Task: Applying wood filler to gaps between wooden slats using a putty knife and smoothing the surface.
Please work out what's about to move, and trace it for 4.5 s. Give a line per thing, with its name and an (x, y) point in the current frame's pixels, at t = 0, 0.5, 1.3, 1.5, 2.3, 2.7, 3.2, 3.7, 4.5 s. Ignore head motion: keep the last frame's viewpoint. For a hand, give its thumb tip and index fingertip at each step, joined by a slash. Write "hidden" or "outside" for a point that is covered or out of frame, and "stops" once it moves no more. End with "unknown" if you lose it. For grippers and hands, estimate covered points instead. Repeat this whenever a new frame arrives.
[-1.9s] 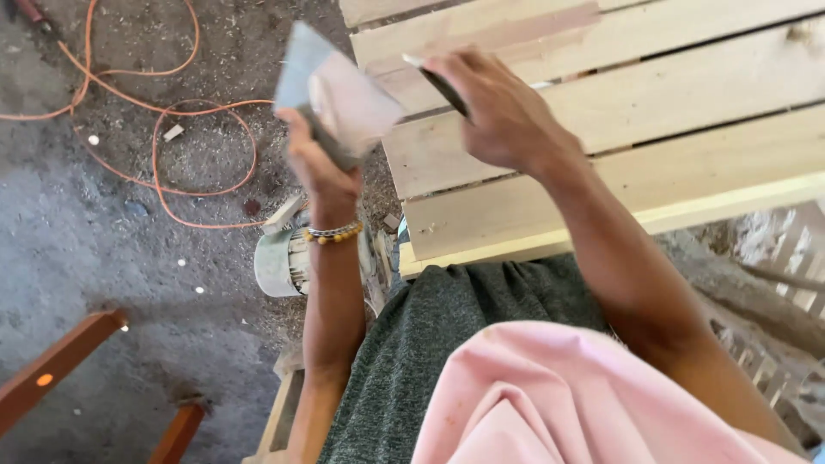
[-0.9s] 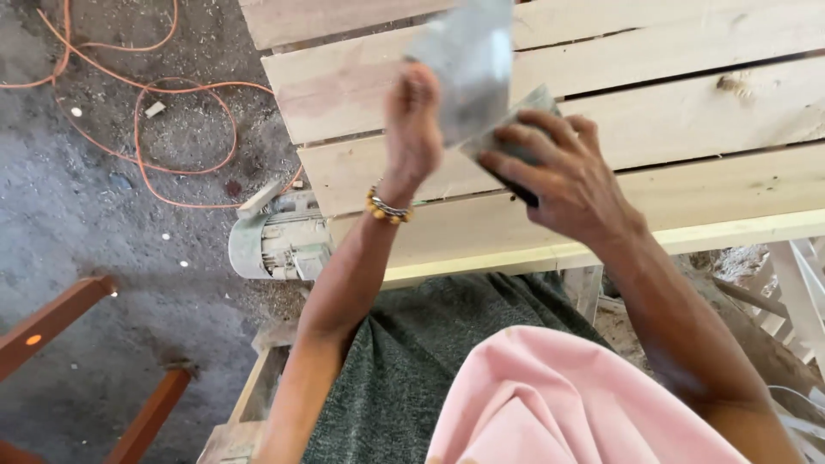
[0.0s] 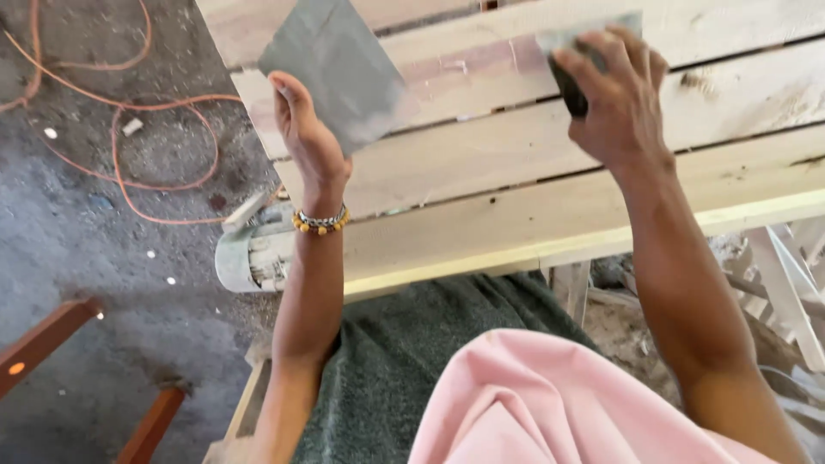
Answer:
wide metal scraper plate: (335, 71) (304, 99) (378, 170) (381, 207) (197, 221) (232, 221) (242, 222) (243, 214) (270, 203)
small dark-handled putty knife: (586, 58) (641, 14) (385, 225) (434, 232) (333, 202) (315, 205) (347, 268) (365, 269) (502, 217)
left hand: (278, 81)/(305, 65) (247, 112)/(270, 97) (319, 172)/(363, 154) (323, 193)/(362, 179) (113, 241)/(133, 201) (151, 241)/(169, 204) (161, 234)/(184, 197) (181, 230)/(200, 198) (207, 213)/(236, 177)
right hand: (578, 110)/(558, 77) (621, 57)/(623, 9) (415, 247)/(360, 238) (438, 253)/(404, 247) (347, 236)/(315, 210) (331, 235)/(307, 208) (361, 298)/(332, 274) (377, 299)/(348, 270) (472, 247)/(489, 219)

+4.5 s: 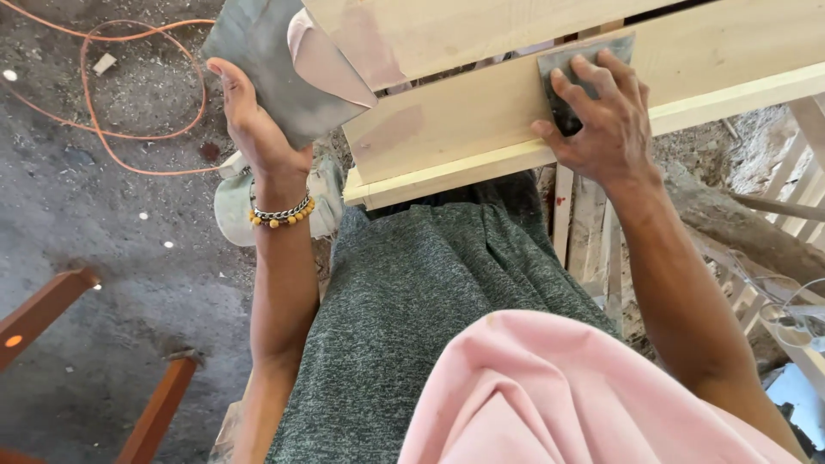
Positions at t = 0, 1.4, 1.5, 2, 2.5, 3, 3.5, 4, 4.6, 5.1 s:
wide metal scraper plate: (290, 67) (420, 31) (426, 37) (395, 39) (349, 43) (343, 46) (343, 49) (523, 37) outside outside
small dark-handled putty knife: (580, 77) outside outside (654, 4) (547, 42) (511, 59) (525, 59) (596, 94) outside outside
left hand: (212, 67)/(243, 32) (353, 21)/outside (359, 29)/outside (326, 36)/(358, 9) (278, 36)/(319, 7) (266, 47)/(308, 20) (278, 48)/(316, 22) (468, 9)/(512, 4) outside outside
right hand: (538, 126)/(562, 83) (572, 30)/outside (593, 38)/outside (644, 49)/(633, 7) (554, 62)/(550, 35) (505, 113)/(494, 73) (524, 107)/(508, 72) (582, 127)/(585, 66) outside outside

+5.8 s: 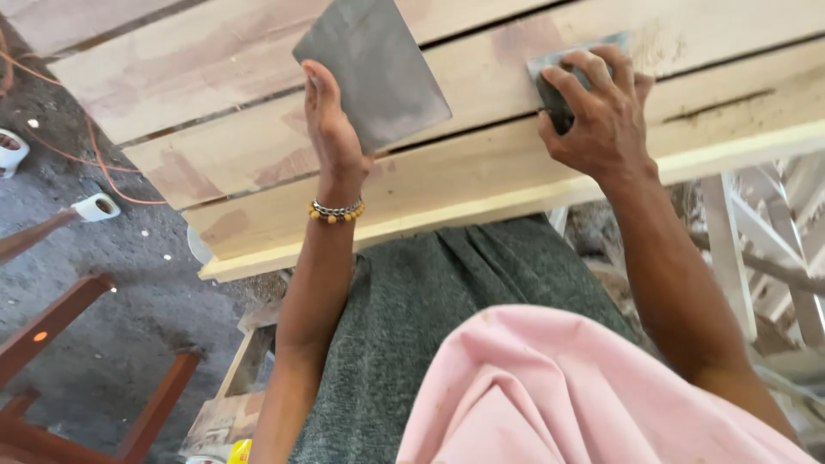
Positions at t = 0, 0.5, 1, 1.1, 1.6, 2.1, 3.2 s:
wide metal scraper plate: (374, 72) (405, 70) (384, 61) (381, 69) (386, 59) (391, 59) (421, 73)
small dark-handled putty knife: (570, 75) (569, 80) outside outside (586, 21) outside (579, 106)
left hand: (308, 78)/(316, 57) (338, 64)/(359, 45) (324, 68)/(345, 49) (326, 69)/(351, 51) (323, 53)/(351, 38) (331, 54)/(359, 29) (363, 64)/(393, 49)
right hand: (545, 122)/(552, 85) (569, 97)/(569, 55) outside outside (588, 41)/(593, 2) outside (579, 127)/(588, 85)

